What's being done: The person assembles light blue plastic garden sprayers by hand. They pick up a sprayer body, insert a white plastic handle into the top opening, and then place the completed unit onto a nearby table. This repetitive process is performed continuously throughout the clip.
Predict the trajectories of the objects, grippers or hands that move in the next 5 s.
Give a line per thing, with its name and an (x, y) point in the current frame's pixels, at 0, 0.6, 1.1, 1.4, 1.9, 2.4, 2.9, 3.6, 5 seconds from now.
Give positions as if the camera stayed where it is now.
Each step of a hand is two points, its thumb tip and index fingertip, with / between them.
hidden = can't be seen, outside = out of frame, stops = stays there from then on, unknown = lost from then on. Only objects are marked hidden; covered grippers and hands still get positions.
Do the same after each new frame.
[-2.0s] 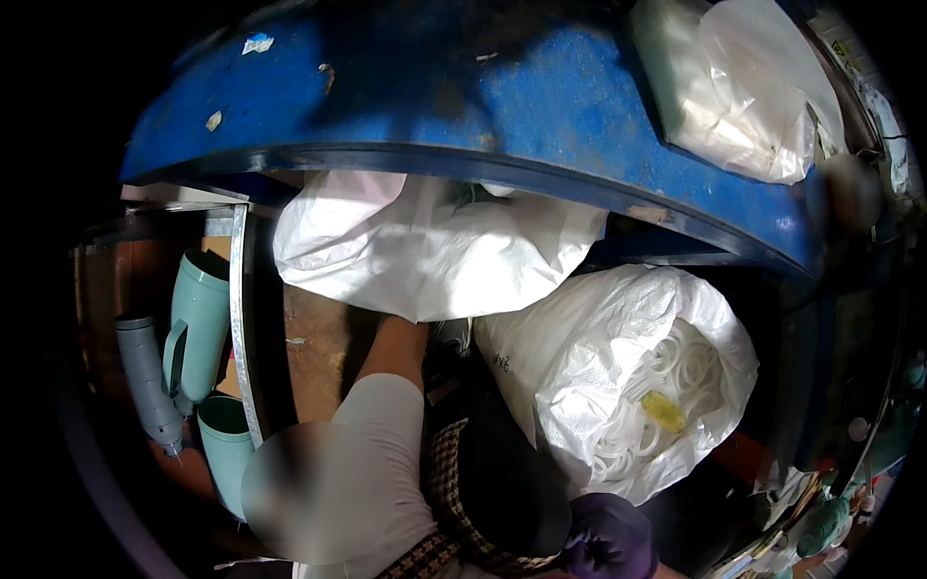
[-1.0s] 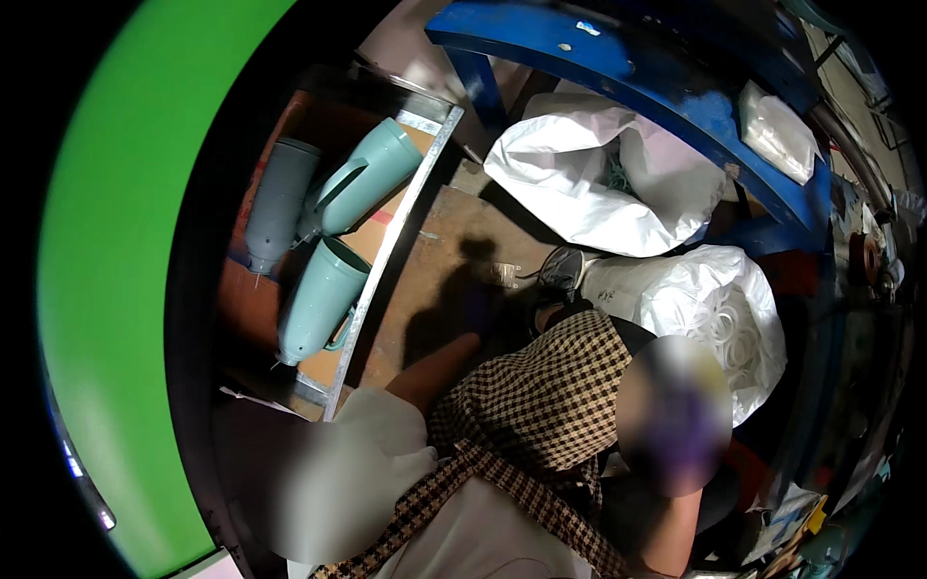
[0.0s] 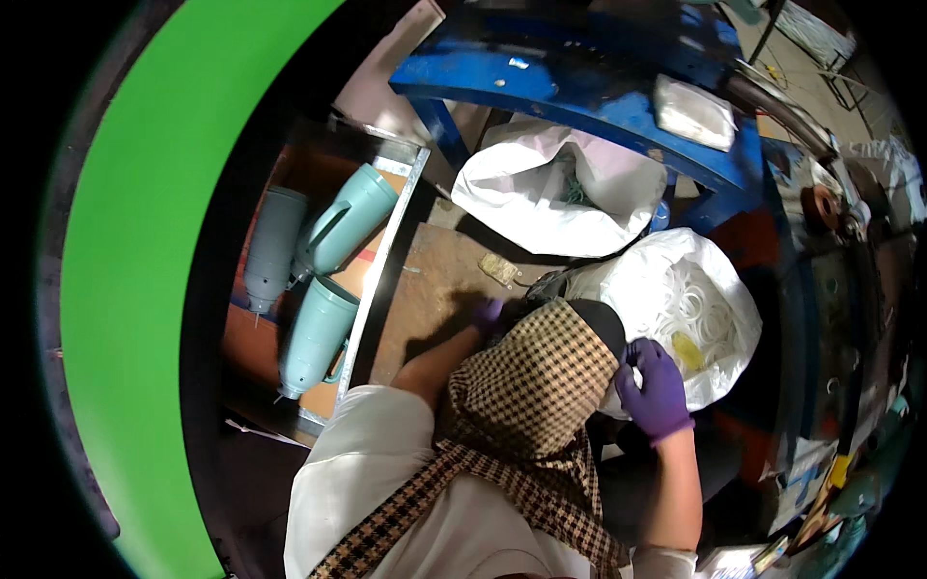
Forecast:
light blue plastic jug body: hidden hidden hidden hidden hidden (916, 349) (899, 306) (601, 404) (623, 498)
beige curved plastic handle: hidden hidden hidden hidden hidden hidden hidden (869, 420) (813, 546)
left hand: (503, 308)/(499, 303) (424, 367)/(423, 362) (505, 217)/(516, 176) (627, 14)/outside (631, 392)/(665, 345) unknown
right hand: (623, 370)/(627, 355) (633, 340)/(634, 314) (731, 378)/(751, 350) unknown

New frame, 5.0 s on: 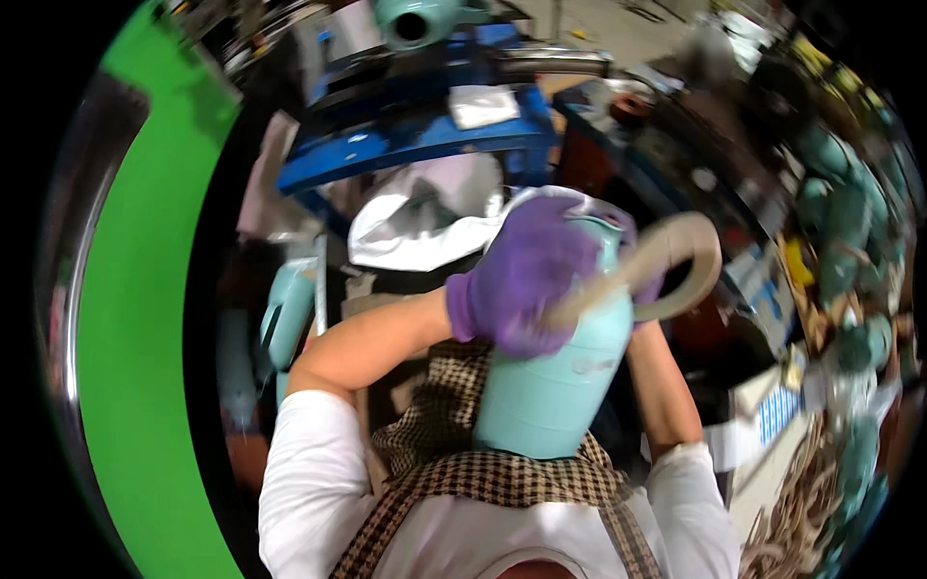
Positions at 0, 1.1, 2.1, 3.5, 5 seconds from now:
light blue plastic jug body: (558, 355) (893, 390) (880, 360) hidden hidden
light blue plastic jug body: (420, 17) (420, 17) (710, 92) hidden (769, 92)
light blue plastic jug body: (287, 410) (287, 410) (287, 410) (279, 433) (397, 355)
beige curved plastic handle: (688, 232) (912, 359) (897, 360) hidden hidden
left hand: (570, 327)/(584, 290) (493, 95)/(528, 61) (624, 97)/(599, 80) (319, 435)/(318, 434) (409, 353)/(402, 303)
right hand: (654, 232)/(596, 216) (893, 377)/(896, 375) (718, 374)/(740, 364) (693, 341)/(704, 318) (460, 323)/(445, 294)

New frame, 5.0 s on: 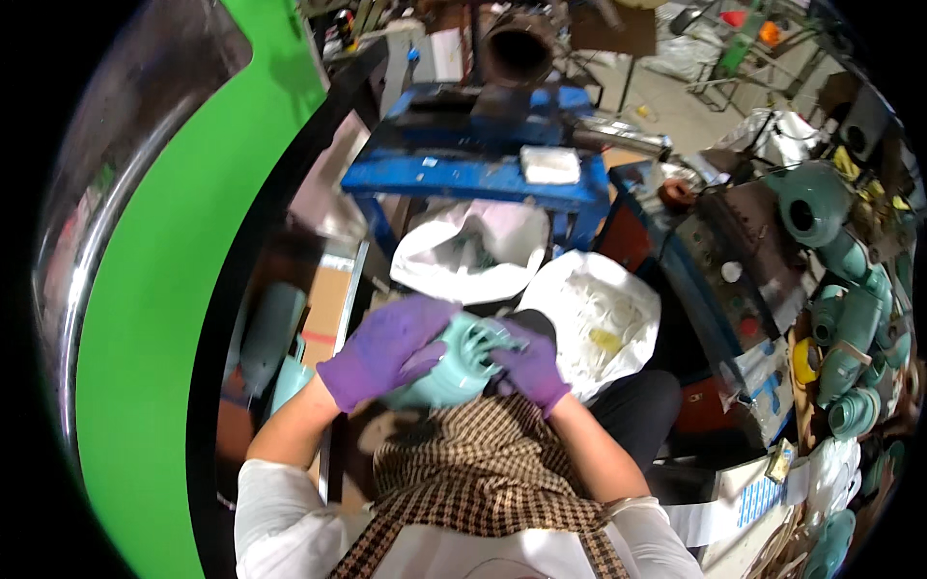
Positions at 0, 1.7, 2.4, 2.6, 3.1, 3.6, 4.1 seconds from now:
light blue plastic jug body: (449, 362) (420, 302) (438, 297) (436, 289) (423, 289) (401, 299) (467, 303)
small white plastic ring: hidden hidden hidden (608, 323) (605, 303) (477, 355) hidden
left hand: (444, 369)/(451, 322) (445, 374)/(414, 324) (485, 354)/(473, 312) (487, 355)/(473, 315) (486, 353)/(470, 309) (489, 357)/(490, 318) (510, 365)/(518, 328)
right hand: (492, 357)/(484, 327) (606, 327)/(606, 310) (598, 318)/(602, 318) (594, 325)/(604, 326) (601, 317)/(601, 316) (491, 373)/(481, 362) (500, 406)/(492, 387)

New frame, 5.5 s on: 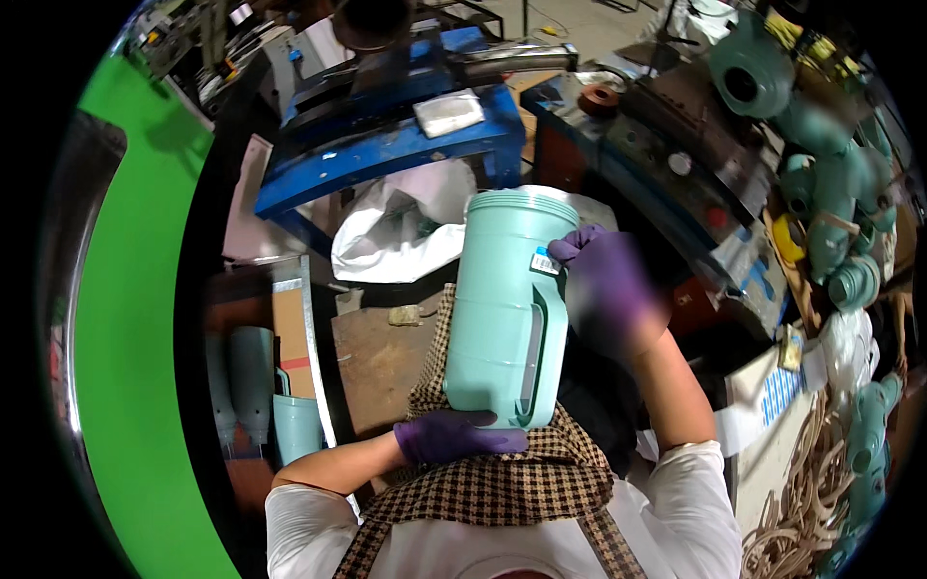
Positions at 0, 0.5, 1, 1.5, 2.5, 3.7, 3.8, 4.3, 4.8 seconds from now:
light blue plastic jug body: (750, 69) (750, 69) (750, 69) (750, 69) (536, 356) (539, 334) (546, 328) (507, 341) (533, 342)
light blue plastic jug body: (510, 307) (459, 313) (312, 97) outside (349, 23) stops
beige curved plastic handle: hidden hidden hidden hidden hidden (852, 391) (773, 239) (508, 145) (576, 146)
small blue and white sticker: (545, 262) (528, 239) hidden hidden hidden hidden hidden hidden hidden
left hand: (487, 410)/(522, 425) (440, 413)/(429, 358) (302, 205)/(254, 171) (377, 64)/(402, 28) (525, 319)/(489, 269) (581, 220)/(589, 216) (592, 221)/(604, 214) (507, 223)/(538, 216) (530, 256)/(558, 219)
right hand: (550, 257)/(562, 259) (532, 226)/(550, 200) (553, 303)/(559, 274) (596, 319)/(601, 288) (682, 435)/(718, 402) (817, 422)/(829, 405) (746, 340)/(758, 308) (561, 272)/(554, 258) (618, 235)/(596, 192)

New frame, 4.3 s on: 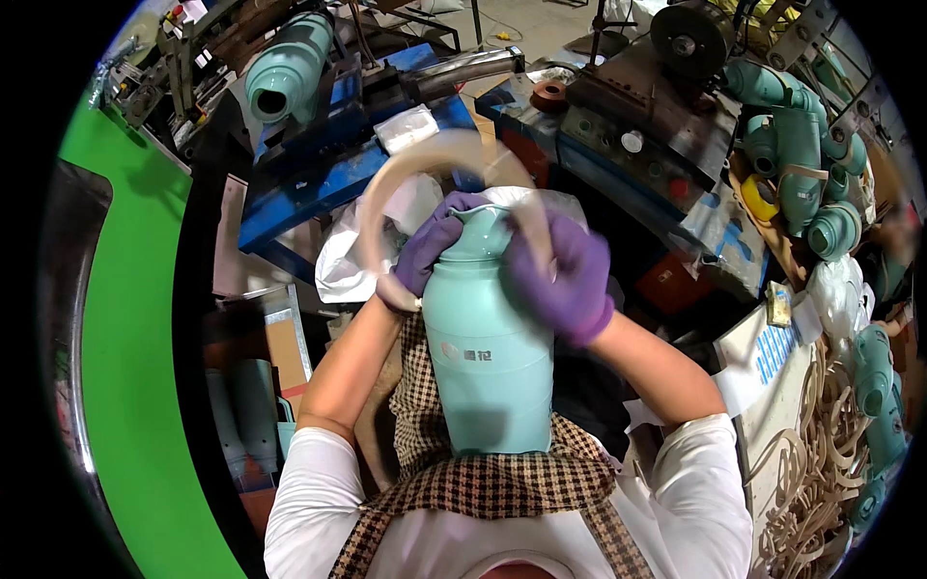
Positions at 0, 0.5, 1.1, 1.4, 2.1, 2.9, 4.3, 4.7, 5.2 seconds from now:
light blue plastic jug body: (488, 336) (513, 335) (515, 336) (738, 284) (875, 293) hidden hidden hidden hidden
light blue plastic jug body: (288, 68) (288, 68) (288, 68) (323, 25) (517, 100) (702, 34) hidden hidden (683, 47)
light blue plastic jug body: (287, 431) (287, 431) (287, 431) (287, 431) (287, 431) (287, 431) (312, 463) (245, 410) (311, 333)
beige curved plastic handle: (446, 148) (516, 138) (571, 408) (817, 365) (906, 280) hidden hidden hidden hidden
left hand: (460, 219)/(492, 210) (483, 246)/(509, 208) (482, 404)/(528, 368) (315, 90)/(334, 70) (425, 171)/(404, 145) (701, 82)/(684, 51) (303, 525)/(309, 516) (312, 414)/(273, 397) (440, 375)/(404, 319)
right hand: (511, 254)/(505, 243) (572, 216)/(546, 179) (541, 237)/(510, 186) (802, 379)/(799, 350) (876, 321)/(881, 322) (726, 346)/(730, 327) (537, 355)/(523, 340) (464, 387)/(442, 376) (429, 377)/(414, 359)

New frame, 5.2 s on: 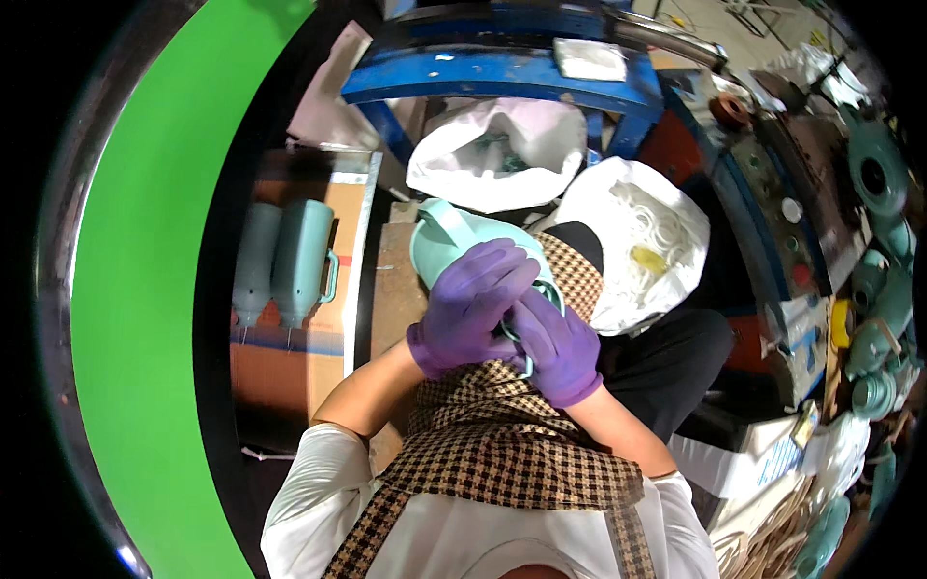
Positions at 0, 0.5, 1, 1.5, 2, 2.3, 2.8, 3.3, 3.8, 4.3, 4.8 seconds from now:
light blue plastic jug body: (471, 261) (507, 195) (444, 223) (466, 252) (418, 267) (476, 249) (548, 262) (566, 260) (582, 269) (561, 259) (600, 280)
left hand: (535, 340)/(538, 267) (531, 244)/(547, 194) (458, 266)/(386, 190) (505, 305)/(497, 237) (531, 325)/(543, 249) (533, 308)/(534, 245) (548, 296)/(558, 247) (506, 388)/(535, 391) (523, 379)/(556, 407) (506, 374)/(541, 403) (542, 393)/(574, 413)
right hand: (516, 332)/(515, 308) (560, 313)/(564, 288) (652, 278)/(658, 272) (515, 320)/(504, 300) (533, 308)/(520, 298) (525, 297)/(514, 289) (525, 331)/(519, 311) (757, 465)/(764, 464) (761, 362)/(773, 358) (754, 465)/(761, 463) (744, 314)/(741, 309)

